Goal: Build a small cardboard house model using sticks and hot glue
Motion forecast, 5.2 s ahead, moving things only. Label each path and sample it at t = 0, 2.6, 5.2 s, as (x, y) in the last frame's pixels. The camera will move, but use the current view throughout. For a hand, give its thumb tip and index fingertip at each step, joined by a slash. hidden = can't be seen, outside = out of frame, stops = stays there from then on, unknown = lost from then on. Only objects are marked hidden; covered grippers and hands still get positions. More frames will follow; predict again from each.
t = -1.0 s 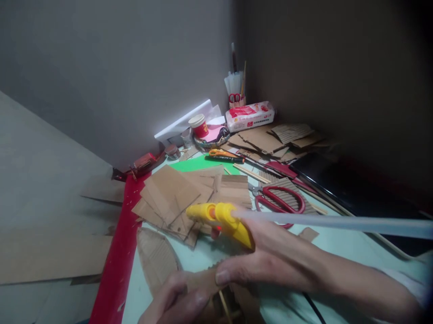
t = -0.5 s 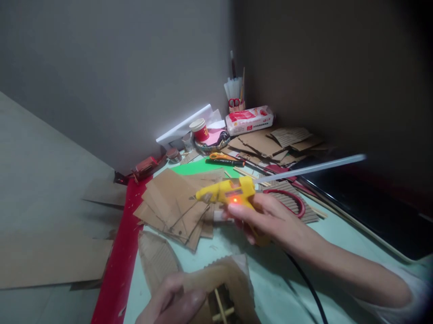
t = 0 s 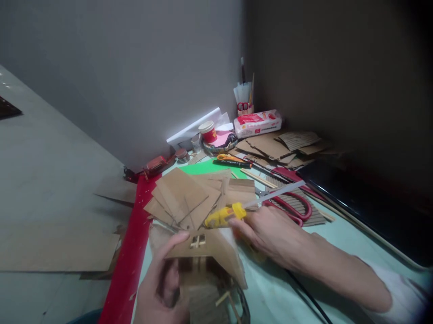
cardboard house model: (206, 277) (220, 269) (217, 264)
left hand: (210, 276)/(181, 238) (196, 270)/(188, 261) (184, 251)/(192, 254)
right hand: (234, 221)/(245, 239) (232, 277)/(210, 267) (225, 260)/(216, 247)

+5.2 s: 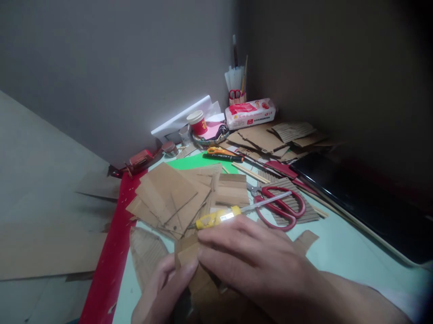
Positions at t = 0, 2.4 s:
cardboard house model: (203, 277) (211, 287)
left hand: (166, 261)/(177, 262) (183, 284)/(190, 256)
right hand: (211, 277)/(200, 262) (219, 317)/(194, 237)

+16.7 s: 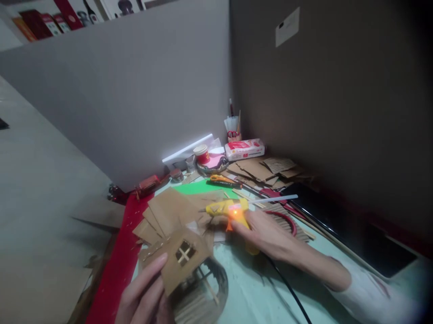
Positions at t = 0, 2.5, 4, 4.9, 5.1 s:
yellow hot glue gun: (231, 212) (230, 228) stops
cardboard house model: hidden (197, 274) (205, 276) (190, 287) (184, 287)
right hand: (233, 218)/(253, 233) (218, 258)/(205, 270) (221, 269)/(209, 278) (223, 294)/(203, 291) (222, 294)/(202, 295)

